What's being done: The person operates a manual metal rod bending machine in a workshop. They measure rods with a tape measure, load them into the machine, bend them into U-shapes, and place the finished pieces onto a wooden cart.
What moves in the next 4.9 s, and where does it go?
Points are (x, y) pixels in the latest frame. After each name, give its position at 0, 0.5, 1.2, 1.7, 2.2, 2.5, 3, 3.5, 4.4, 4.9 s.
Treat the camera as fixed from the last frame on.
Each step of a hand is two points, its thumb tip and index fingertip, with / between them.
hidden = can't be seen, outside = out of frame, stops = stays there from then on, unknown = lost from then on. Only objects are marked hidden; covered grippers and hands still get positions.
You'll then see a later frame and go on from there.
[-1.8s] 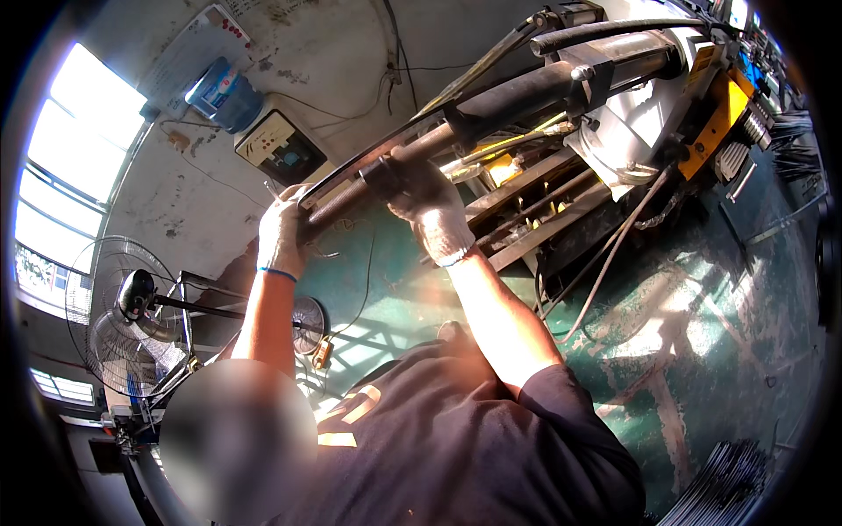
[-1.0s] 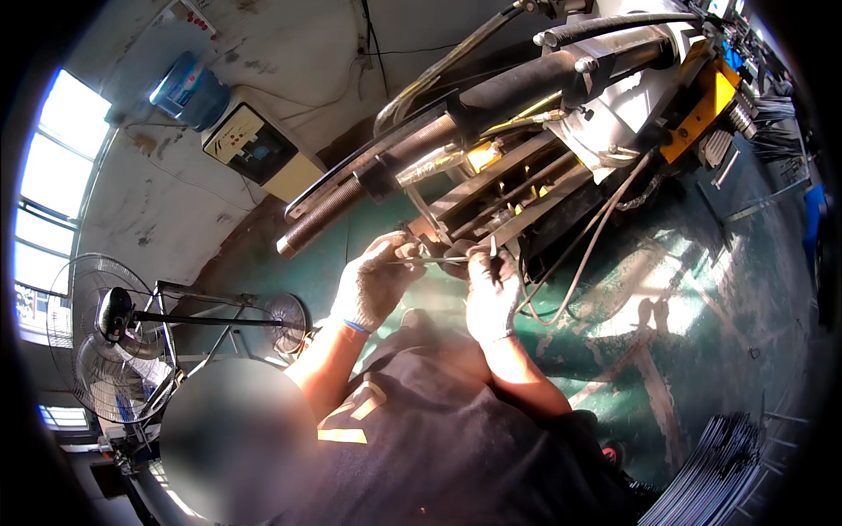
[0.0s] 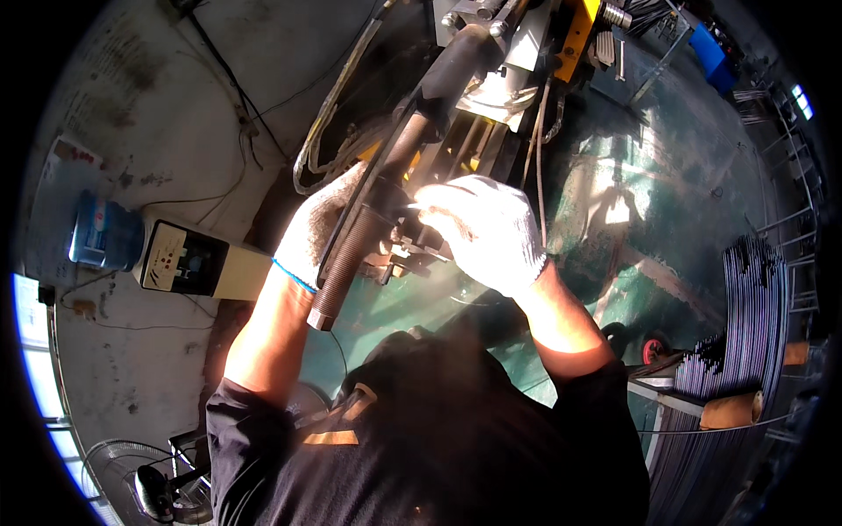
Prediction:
small metal hex key: (413, 205) hidden hidden hidden (426, 200) (427, 204) (441, 200) hidden hidden (425, 200)
left hand: (351, 163)/(389, 165) (377, 161)/(408, 163) (380, 160)/(407, 187) (386, 160)/(378, 188) (372, 155)/(397, 179) (370, 157)/(396, 183) (376, 167)/(367, 181) (374, 167)/(375, 187) (379, 164)/(397, 188) (375, 164)/(388, 194)
right hand: (428, 215)/(427, 201) (439, 212)/(428, 198) (440, 211)/(431, 198) (431, 214)/(428, 202) (431, 200)/(450, 200) (434, 216)/(445, 232) (455, 201)/(456, 191) (428, 212)/(427, 202) (446, 197)/(433, 176) (434, 197)/(444, 183)

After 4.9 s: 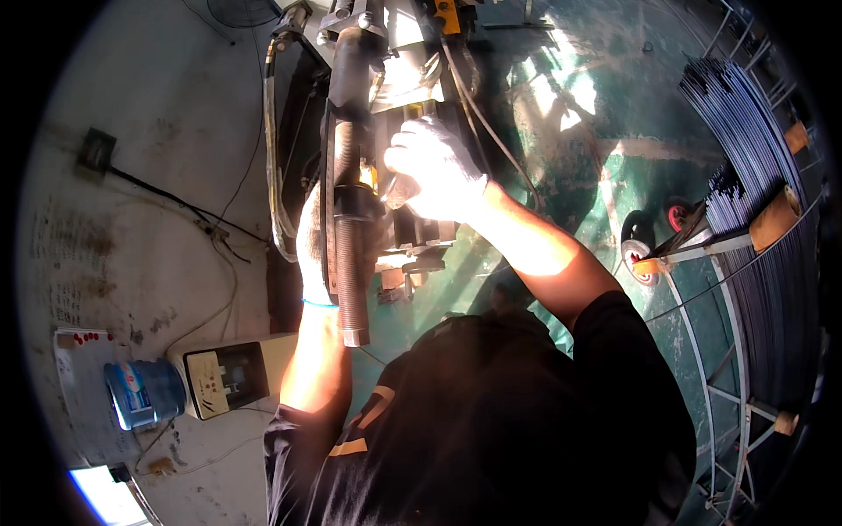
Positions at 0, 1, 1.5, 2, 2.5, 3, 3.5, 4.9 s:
small metal hex key: (388, 192) (386, 210) (385, 208) (384, 211) (382, 214) (384, 197) hidden (405, 177)
left hand: (328, 186)/(352, 203) (320, 203)/(347, 196) (321, 202)/(349, 197) (322, 201)/(341, 200) (322, 201)/(344, 199) (322, 202)/(348, 194) (321, 198)/(346, 197) (320, 166)/(362, 169)
right hand: (395, 185)/(395, 168) (402, 210)/(391, 193) (404, 211)/(395, 195) (388, 214)/(384, 202) (389, 216)/(389, 196) (393, 201)/(387, 183) (397, 207)/(386, 192) (426, 176)/(435, 178)

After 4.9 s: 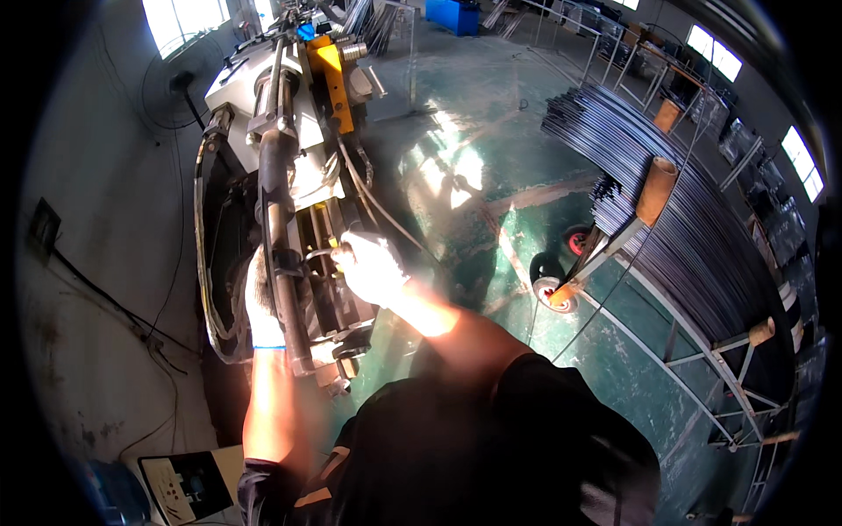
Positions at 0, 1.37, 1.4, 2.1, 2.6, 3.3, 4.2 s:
small metal hex key: (320, 252) hidden hidden (445, 259) (479, 211) (507, 170) (504, 129)
left hand: (252, 249)/(286, 249) (278, 248)/(296, 243) (280, 248)/(297, 243) (323, 342)/(329, 346) (415, 285)/(415, 287) (455, 203)/(455, 205) (457, 126)/(456, 129)
right hand: (337, 248)/(344, 250) (362, 259)/(361, 268) (364, 268)/(363, 275) (455, 265)/(449, 271) (484, 210)/(480, 212) (512, 171)/(509, 174) (501, 130)/(499, 132)

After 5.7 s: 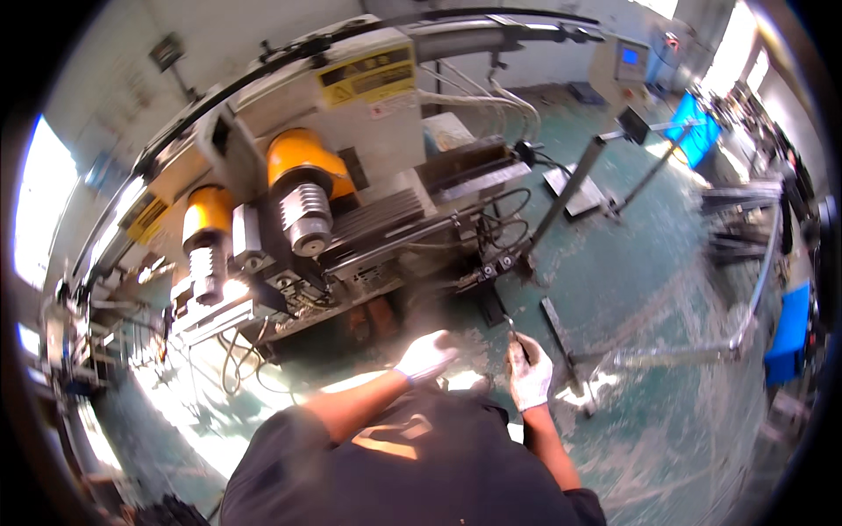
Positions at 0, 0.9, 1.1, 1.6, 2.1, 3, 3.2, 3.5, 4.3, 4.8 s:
left hand: (455, 350)/(454, 346) (354, 390)/(353, 389) (366, 382)/(364, 381) (393, 382)/(392, 382) (384, 497)/(383, 495) outside outside outside outside unknown
right hand: (512, 344)/(514, 338) (392, 32)/(387, 34) (380, 40)/(372, 40) (399, 36)/(386, 25) (272, 401)/(261, 398) outside outside outside outside unknown

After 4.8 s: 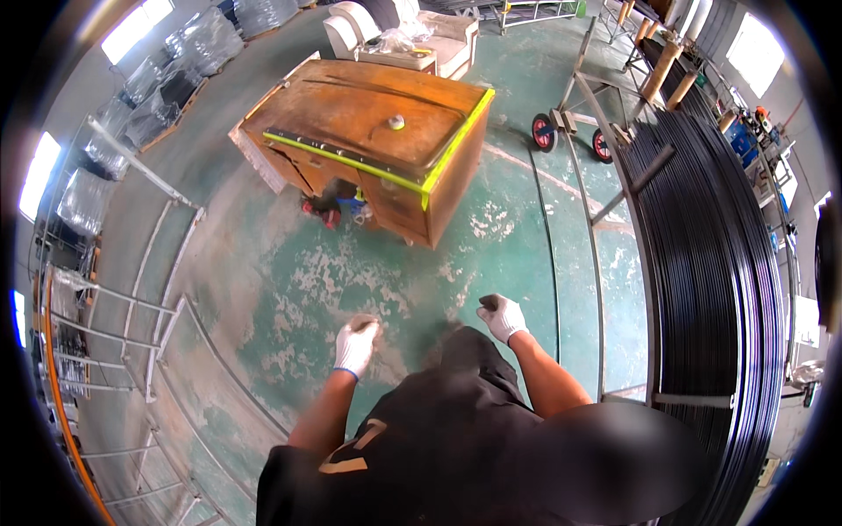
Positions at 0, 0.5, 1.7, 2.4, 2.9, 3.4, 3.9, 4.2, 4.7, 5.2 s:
yellow-green tape measure: (396, 122) (396, 122) hidden (474, 452) outside outside hidden hidden hidden hidden
left hand: (374, 323)/(375, 321) (348, 249)/(348, 249) (404, 224)/(426, 210) (462, 453)/(482, 454) outside outside outside unknown
right hand: (480, 310)/(484, 301) (412, 143)/(405, 130) (417, 216)/(432, 229) (482, 460)/(481, 450) outside outside unknown

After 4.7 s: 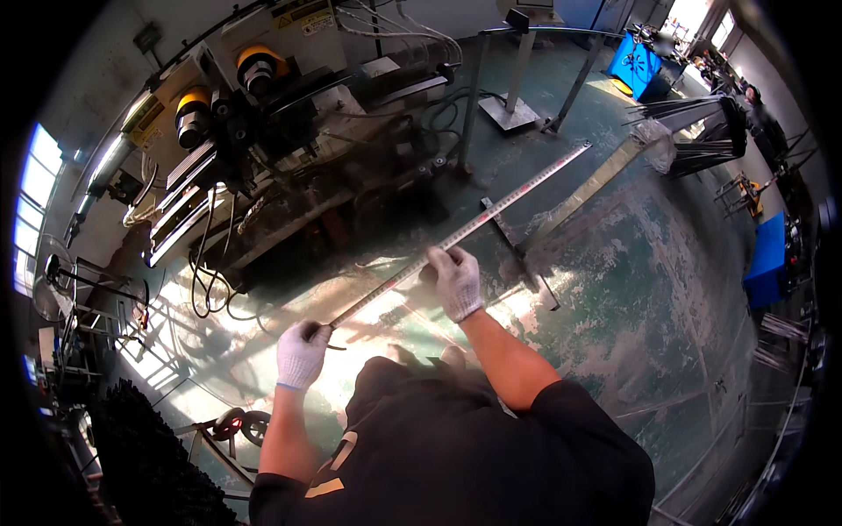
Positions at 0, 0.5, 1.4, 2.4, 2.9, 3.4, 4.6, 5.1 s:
yellow-green tape measure: (447, 245) (390, 126) (403, 58) (363, 76) (354, 82) stops
left hand: (327, 328)/(320, 330) (262, 199)/(256, 203) (250, 135)/(240, 140) (256, 133)/(246, 136) (259, 123)/(248, 131) (257, 125)/(248, 131) (258, 128)/(248, 129) (257, 120)/(250, 125)
right hand: (435, 247)/(430, 260) (433, 106)/(426, 113) (419, 50)/(415, 55) (431, 56)/(429, 60) (435, 58)/(432, 62) stops

